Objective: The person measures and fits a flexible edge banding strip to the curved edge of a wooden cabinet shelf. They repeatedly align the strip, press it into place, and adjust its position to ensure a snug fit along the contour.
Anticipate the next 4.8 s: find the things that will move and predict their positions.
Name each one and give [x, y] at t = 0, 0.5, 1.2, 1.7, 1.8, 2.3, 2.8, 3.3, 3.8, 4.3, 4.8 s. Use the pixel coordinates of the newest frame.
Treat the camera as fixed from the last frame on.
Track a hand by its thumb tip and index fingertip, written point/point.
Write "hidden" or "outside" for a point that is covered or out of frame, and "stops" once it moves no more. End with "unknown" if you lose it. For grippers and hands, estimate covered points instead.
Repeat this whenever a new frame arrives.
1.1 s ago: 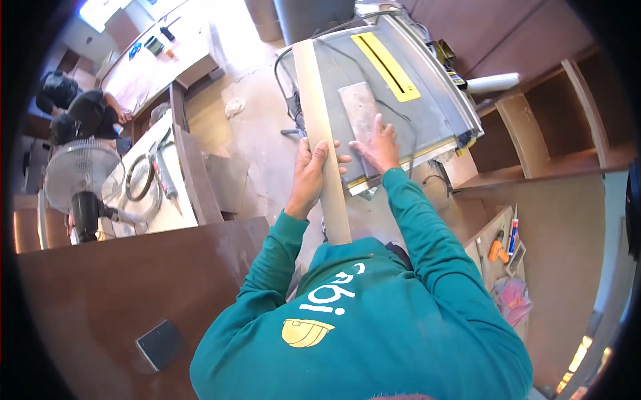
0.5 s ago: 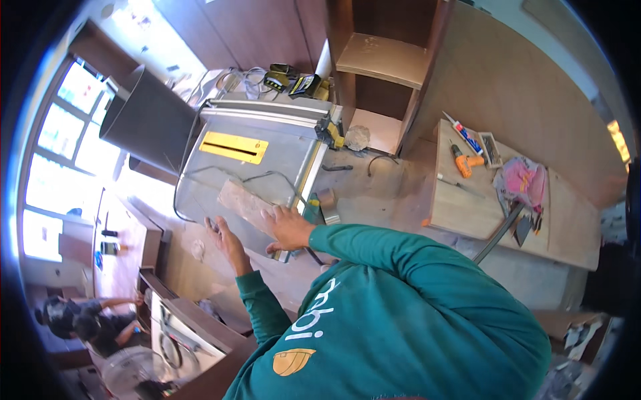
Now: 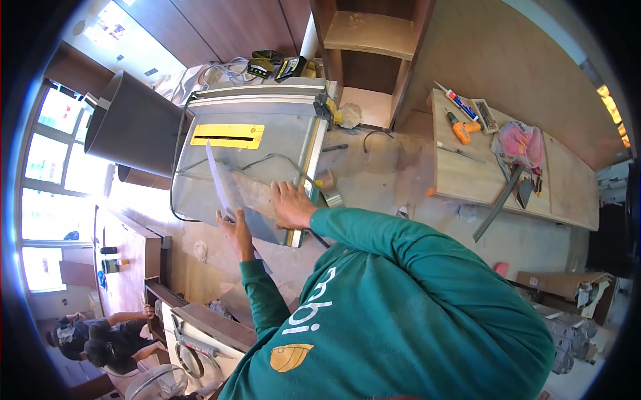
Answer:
long edge banding strip: [226, 203] [224, 202] [242, 194] [247, 185] [247, 183] [263, 131] stops
flat rectangular sanding block: [260, 196] [259, 197] [419, 103] [427, 66] [429, 68] [449, 111] [486, 143] [477, 110] [402, 52] [387, 51] [375, 54]
left hand: [238, 208]/[217, 211] [235, 196]/[214, 201] [260, 191]/[235, 205] [262, 190]/[243, 193] [260, 190]/[242, 192] [380, 74]/[377, 79] [331, 54]/[330, 64] [411, 80]/[410, 95] [384, 66]/[395, 65] [376, 68]/[379, 81] [364, 77]/[366, 87]
right hand: [279, 224]/[275, 184] [282, 223]/[280, 188] [447, 136]/[442, 96] [458, 69]/[432, 58] [461, 71]/[432, 57] [466, 129]/[456, 99] [494, 165]/[497, 140] [496, 128]/[488, 105] [423, 44]/[408, 40] [402, 42]/[392, 39] [389, 46]/[378, 44]

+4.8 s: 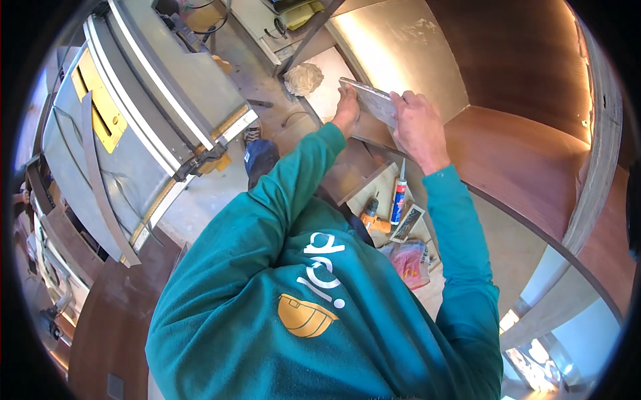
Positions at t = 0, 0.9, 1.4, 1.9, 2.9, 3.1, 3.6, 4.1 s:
flat rectangular sanding block: [375, 103] [327, 107] [369, 222] [365, 238] [368, 232] [370, 231] [374, 224] [370, 217]
left hand: [345, 83]/[341, 87] [278, 69]/[267, 69] [349, 45]/[333, 54] [388, 130]/[382, 146] [368, 104]/[365, 107] [369, 106]/[367, 109] [366, 105]/[366, 107] [367, 102]/[359, 106]
right hand: [402, 117]/[395, 97] [348, 124]/[344, 111] [374, 241]/[383, 230] [371, 258]/[378, 247] [373, 252]/[382, 242] [374, 252]/[383, 241] [378, 246]/[387, 236] [375, 239]/[384, 228]

